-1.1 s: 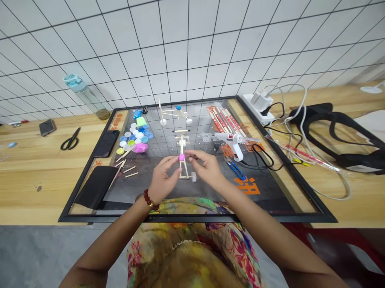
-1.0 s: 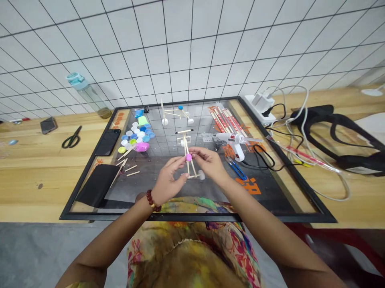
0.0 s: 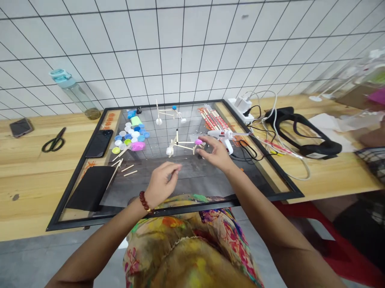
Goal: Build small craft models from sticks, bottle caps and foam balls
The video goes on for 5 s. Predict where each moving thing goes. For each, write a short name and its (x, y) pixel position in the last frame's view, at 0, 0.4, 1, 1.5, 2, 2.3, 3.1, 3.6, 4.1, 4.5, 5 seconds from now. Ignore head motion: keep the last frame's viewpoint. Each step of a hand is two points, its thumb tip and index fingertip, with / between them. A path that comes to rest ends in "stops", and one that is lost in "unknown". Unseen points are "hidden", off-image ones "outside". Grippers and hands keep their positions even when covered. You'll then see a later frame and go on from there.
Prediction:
left hand: (176, 169)/(183, 167) (189, 152)/(196, 138) (170, 155)/(164, 143) (177, 146)/(174, 136) (179, 149)/(172, 135) (170, 159)/(165, 147) (185, 150)/(189, 139) (188, 150)/(192, 141) (172, 155)/(160, 136) (172, 157)/(163, 139) (174, 160)/(162, 139)
right hand: (198, 149)/(196, 139) (199, 145)/(194, 142) (199, 148)/(191, 140) (201, 146)/(191, 141) (202, 146)/(191, 140) (203, 147)/(201, 136) (203, 143)/(198, 141) (200, 145)/(198, 141) (193, 149)/(191, 143) (188, 145)/(186, 137) (189, 153)/(190, 135)

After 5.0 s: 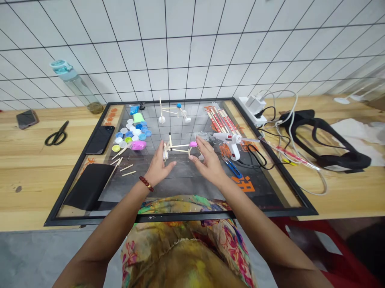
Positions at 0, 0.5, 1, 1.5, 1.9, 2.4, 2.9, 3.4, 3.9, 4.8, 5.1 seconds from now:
stick tricycle model with pink seat: (182, 148) (181, 148) (182, 148) (182, 148) (182, 148) (183, 149) (172, 137) (174, 146) (173, 144) (179, 110) (179, 138)
right hand: (191, 156)/(193, 138) (188, 157)/(191, 137) (188, 160)/(194, 137) (186, 162)/(194, 138) (195, 157)/(205, 135) (203, 151)/(209, 136) (200, 152)/(203, 141) (200, 153)/(199, 146) (201, 151)/(200, 147) (201, 150)/(200, 147) (212, 145)/(212, 142)

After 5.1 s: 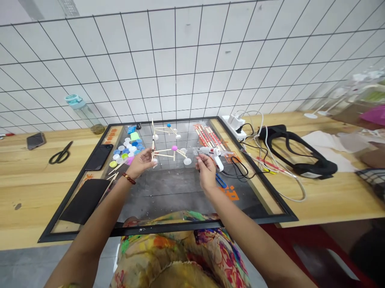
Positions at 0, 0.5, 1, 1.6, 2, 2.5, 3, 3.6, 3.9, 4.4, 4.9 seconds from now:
stick tricycle model with pink seat: (169, 153) (170, 154) (170, 155) (170, 155) (170, 155) (170, 155) (170, 126) (195, 112) (179, 126) (162, 154) (110, 122)
left hand: (157, 163)/(155, 149) (158, 167)/(151, 147) (157, 167)/(149, 148) (158, 164)/(149, 145) (159, 166)/(154, 145) (157, 166)/(156, 152) (160, 142)/(154, 129) (183, 129)/(177, 115) (167, 142)/(161, 128) (148, 168)/(148, 156) (110, 144)/(107, 135)
right hand: (198, 158)/(199, 155) (196, 160)/(197, 158) (195, 160)/(196, 159) (193, 161)/(193, 160) (192, 162)/(192, 160) (191, 162)/(191, 161) (191, 162)/(191, 161) (190, 162)/(189, 161) (196, 158)/(199, 155) (184, 162)/(183, 163) (173, 143)/(173, 140)

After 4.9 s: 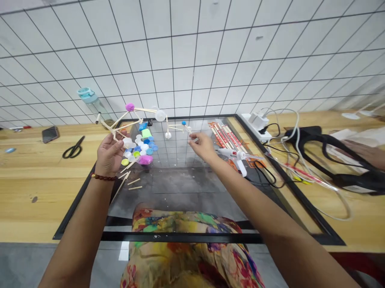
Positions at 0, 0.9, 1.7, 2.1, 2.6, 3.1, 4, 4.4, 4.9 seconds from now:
stick tricycle model with pink seat: (125, 118) (183, 115) stops
stick tricycle model with blue seat: (179, 128) (183, 157) (182, 157) (183, 159) (189, 159) (188, 156) (187, 155) (187, 155) (191, 147)
left hand: (124, 142)/(120, 132) (176, 124)/(171, 117) (163, 125)/(158, 119) (162, 147)/(161, 147) (192, 172)/(178, 148) (185, 169)/(177, 150) (175, 165)/(168, 142) (178, 171)/(175, 153) (170, 121)/(163, 112)
right hand: (189, 143)/(188, 139) (193, 153)/(187, 151) (190, 153)/(185, 151) (191, 153)/(190, 153) (199, 156)/(201, 156) (199, 157)/(200, 157) (196, 157)/(196, 158) (199, 156)/(197, 154) (210, 153)/(202, 153)

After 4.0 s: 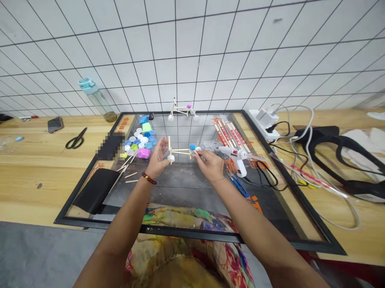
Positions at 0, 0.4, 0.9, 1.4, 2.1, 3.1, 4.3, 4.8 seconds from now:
stick tricycle model with pink seat: (183, 110) (183, 110) (183, 110) (183, 110) (166, 98) (181, 102) (177, 116) (164, 112)
blue-handled pliers: (238, 185) (238, 185) (238, 185) (238, 185) (239, 184) (192, 154) (275, 139) outside
left hand: (172, 161)/(166, 137) (175, 167)/(174, 149) (170, 115)/(164, 105) (174, 112)/(172, 111) (150, 101)/(146, 100) (162, 108)/(160, 107) (160, 115)/(157, 114) (149, 113)/(146, 110)
right hand: (194, 154)/(195, 154) (197, 153)/(195, 150) (208, 150)/(200, 150) (208, 152)/(201, 149) (238, 186)/(244, 182) (182, 145)/(177, 150) (251, 122)/(240, 132) (360, 125)/(351, 131)

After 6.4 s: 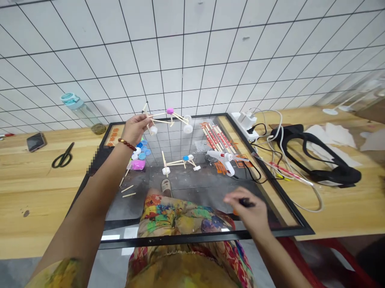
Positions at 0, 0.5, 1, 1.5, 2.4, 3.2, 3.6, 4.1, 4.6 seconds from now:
stick tricycle model with pink seat: (165, 118) (175, 118) stops
blue-handled pliers: (245, 202) (228, 205) (225, 203) (226, 205) (226, 205) (251, 203) (264, 202) (271, 194) (275, 195)
left hand: (153, 120)/(149, 118) (166, 120)/(164, 119) (166, 118)/(164, 116) (155, 120)/(155, 118) (160, 120)/(161, 121) (189, 200)/(195, 201) (206, 207)/(209, 205) (193, 191)/(196, 189) (196, 198)/(200, 193)
right hand: (224, 197)/(227, 201) (219, 201)/(220, 207) stops

